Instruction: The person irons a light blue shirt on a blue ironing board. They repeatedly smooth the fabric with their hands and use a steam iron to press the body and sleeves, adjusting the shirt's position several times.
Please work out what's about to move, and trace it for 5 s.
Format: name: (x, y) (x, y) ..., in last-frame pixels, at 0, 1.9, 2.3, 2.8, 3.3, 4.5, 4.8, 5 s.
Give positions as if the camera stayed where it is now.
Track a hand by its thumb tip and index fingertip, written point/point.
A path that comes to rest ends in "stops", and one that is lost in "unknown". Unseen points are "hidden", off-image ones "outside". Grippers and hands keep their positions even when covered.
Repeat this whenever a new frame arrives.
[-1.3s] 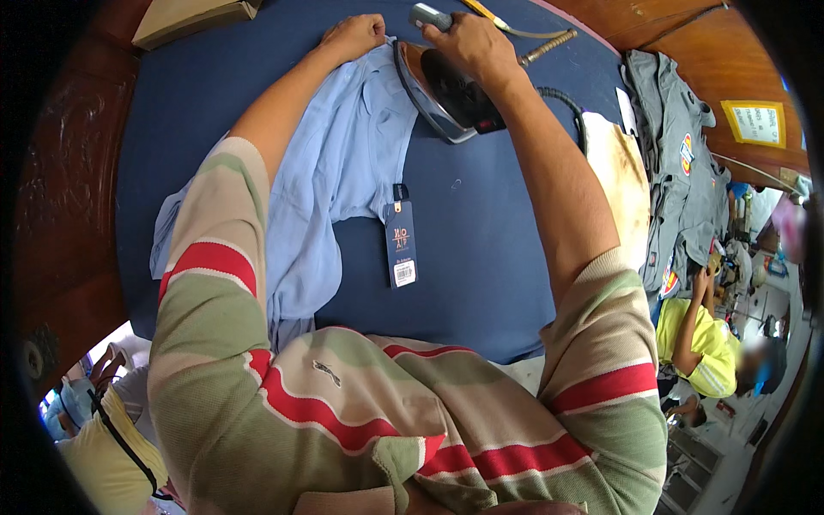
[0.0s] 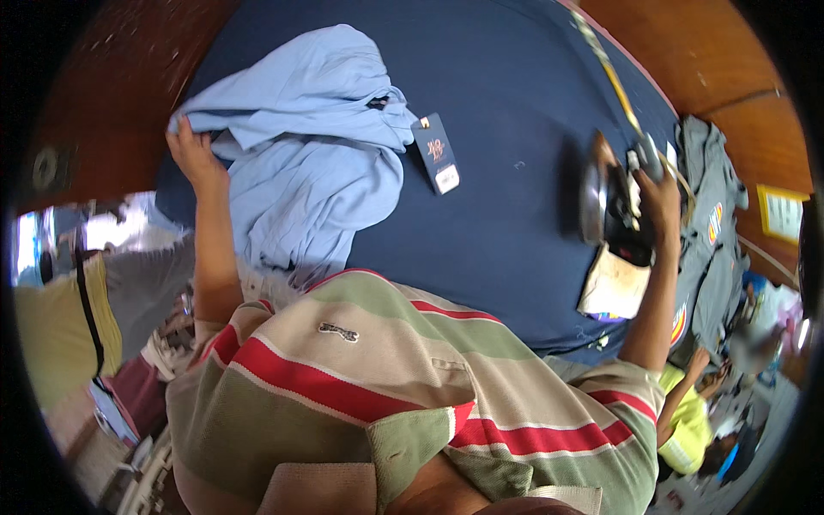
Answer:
light blue shirt: (306, 144) (279, 192) (223, 219) (359, 122) (429, 137) (370, 160) (350, 144) (349, 141)
steam iron: (618, 200) (650, 254) stops
left hand: (186, 116)/(182, 111) (84, 89)/(115, 68) unknown
right hand: (636, 171)/(648, 169) (368, 153)/(368, 147) (424, 104)/(428, 49) unknown

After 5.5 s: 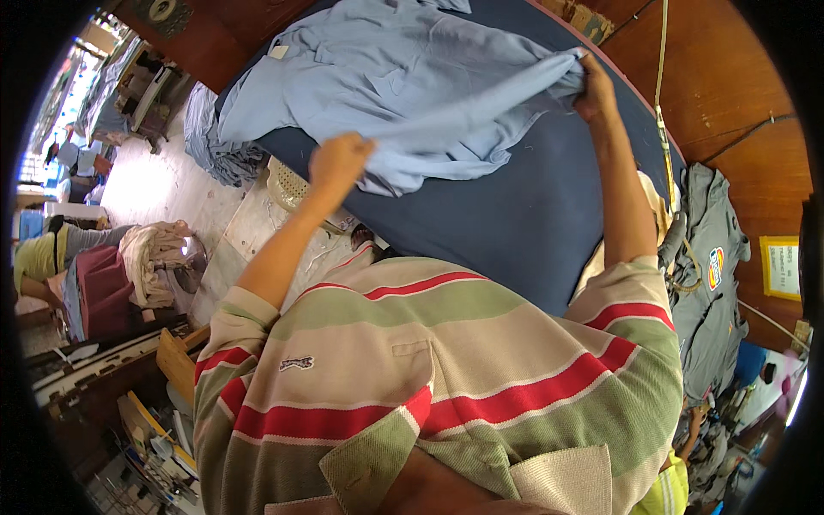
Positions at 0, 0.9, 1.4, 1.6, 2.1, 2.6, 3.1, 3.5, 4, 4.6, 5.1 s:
light blue shirt: (393, 100) (403, 19) (308, 49) (278, 16) (421, 94) (437, 140) (432, 122) (450, 133) (412, 141) (421, 138) (437, 135)

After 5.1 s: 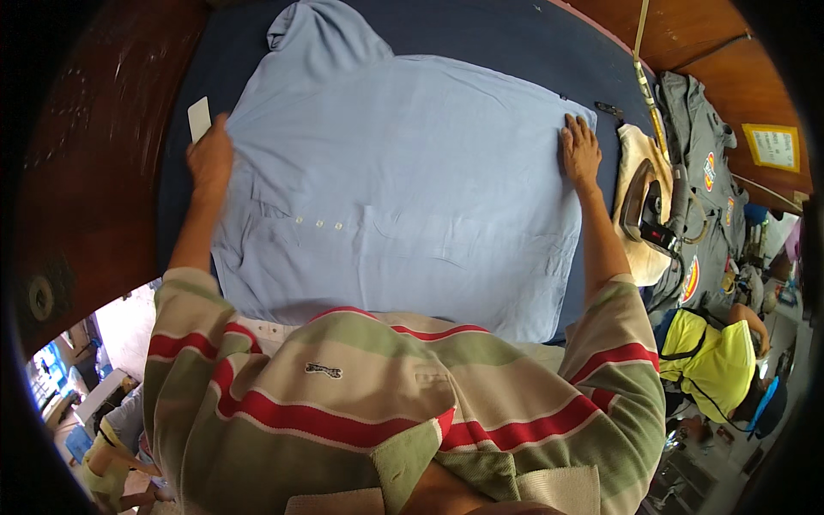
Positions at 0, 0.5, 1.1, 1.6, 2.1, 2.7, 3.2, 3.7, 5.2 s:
light blue shirt: (406, 193) (410, 212) (415, 200) (419, 191) (422, 191) (417, 187) (391, 186) (397, 184) (421, 180)
left hand: (233, 128)/(232, 110) (384, 60)/(383, 49) (387, 76)/(395, 53) (389, 57)/(395, 36) (393, 38)/(382, 36) (274, 88)/(276, 66) (265, 55)/(261, 54) (266, 47)/(254, 34) (386, 37)/(380, 34)
right hand: (565, 131)/(572, 116) (575, 100)/(581, 99) (548, 112)/(563, 96) (524, 88)/(535, 68) (495, 61)/(503, 57) (547, 100)/(558, 81) (549, 106)/(563, 85) (552, 110)/(565, 89) (628, 133)/(646, 118)

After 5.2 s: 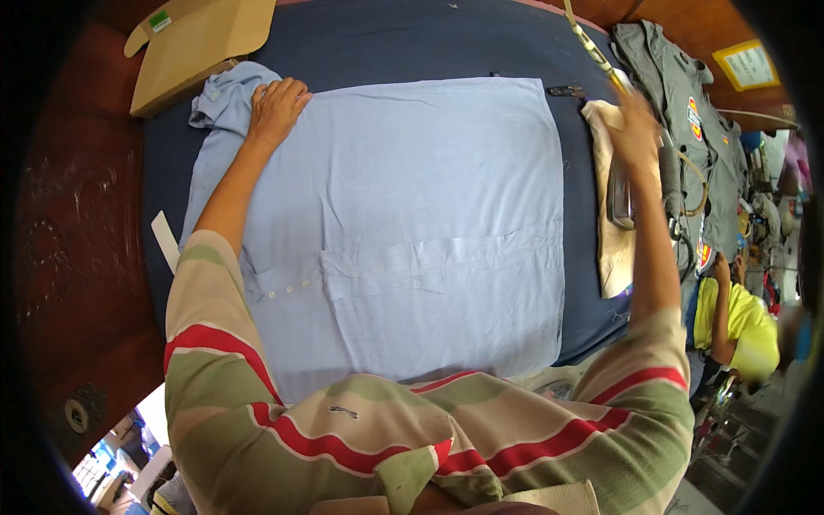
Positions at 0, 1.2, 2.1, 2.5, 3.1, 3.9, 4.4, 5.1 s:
light blue shirt: (386, 232) (381, 238) (370, 252) (373, 243) (388, 231) (389, 242) (394, 237) (401, 231)
steam iron: (637, 187) (389, 110) (340, 186) (361, 148) (488, 152) (465, 218) (566, 132) (491, 105)
left hand: (310, 95)/(304, 93) (317, 91)/(309, 86) (298, 86)/(312, 77) (332, 119)/(328, 91) (325, 117)/(322, 88) (315, 117)/(313, 88) unknown
right hand: (596, 116)/(612, 92) (383, 70)/(418, 57) (325, 177)/(352, 140) (359, 110)/(400, 92) (486, 112)/(507, 91) (434, 210)/(456, 177) (561, 77)/(579, 81) (473, 64)/(490, 51)

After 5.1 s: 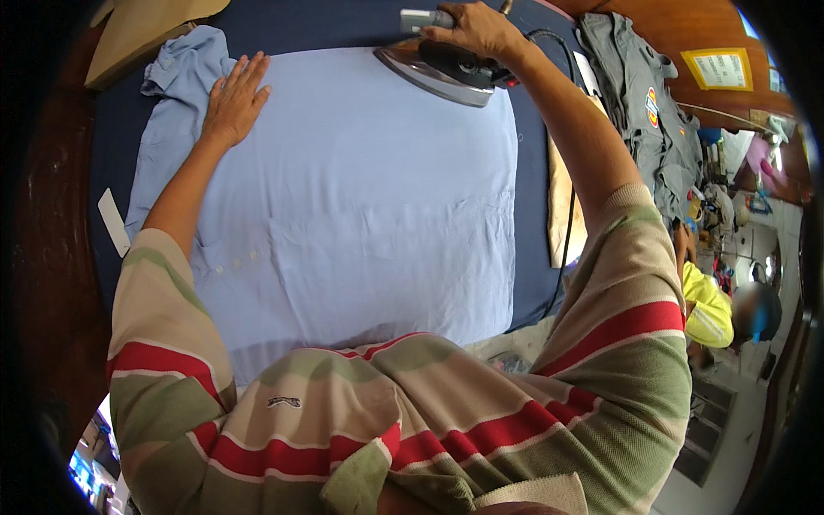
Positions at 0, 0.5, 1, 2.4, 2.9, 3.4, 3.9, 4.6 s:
light blue shirt: (345, 200) (334, 199) (343, 201) (334, 214) (307, 225) (300, 230) (297, 240) (276, 244)
steam iron: (444, 67) (497, 143) (496, 112) (501, 174) (310, 162) (232, 179) (192, 165) (157, 188)
left hand: (263, 88)/(264, 57) (260, 83)/(263, 53) (256, 84)/(255, 52) (164, 201)/(153, 178) (164, 192)/(148, 172) (152, 146)/(143, 142) (154, 128)/(151, 130) (140, 210)/(134, 211)
right hand: (427, 31)/(445, 20) (493, 109)/(513, 98) (490, 66)/(511, 61) (518, 167)/(506, 142) (289, 142)/(288, 108) (195, 168)/(221, 128) (147, 151)/(182, 114) (118, 190)/(134, 152)

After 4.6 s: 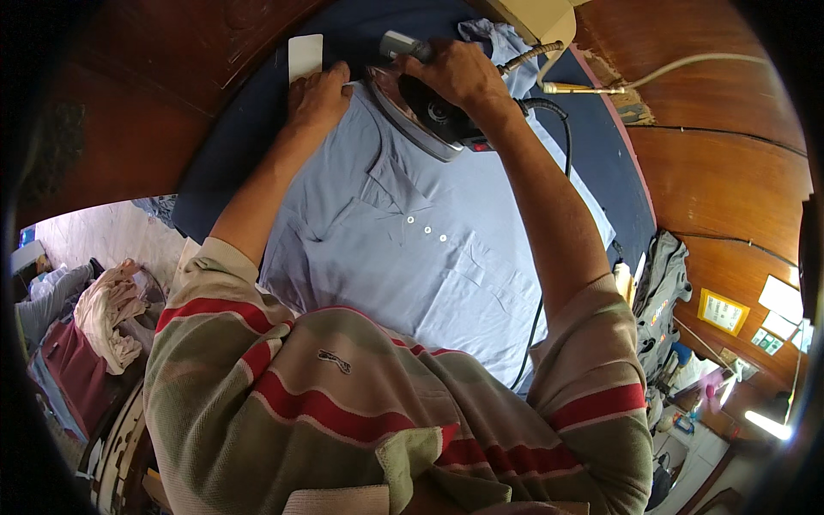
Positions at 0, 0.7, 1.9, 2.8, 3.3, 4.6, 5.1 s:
steam iron: (425, 109) (393, 130) (386, 125) (428, 156) (427, 115) (460, 119) (502, 154)
left hand: (348, 86)/(340, 79) (264, 179)/(256, 179) (263, 178)/(256, 179) (259, 176)/(252, 178) (257, 175)/(249, 175) (399, 48)/(392, 44) (426, 46)/(417, 41)
right hand: (403, 65)/(428, 57) (365, 97)/(391, 67) (363, 110)/(377, 78) (427, 147)/(435, 121) (407, 76)/(432, 63) (451, 76)/(473, 71) (505, 117)/(522, 116)

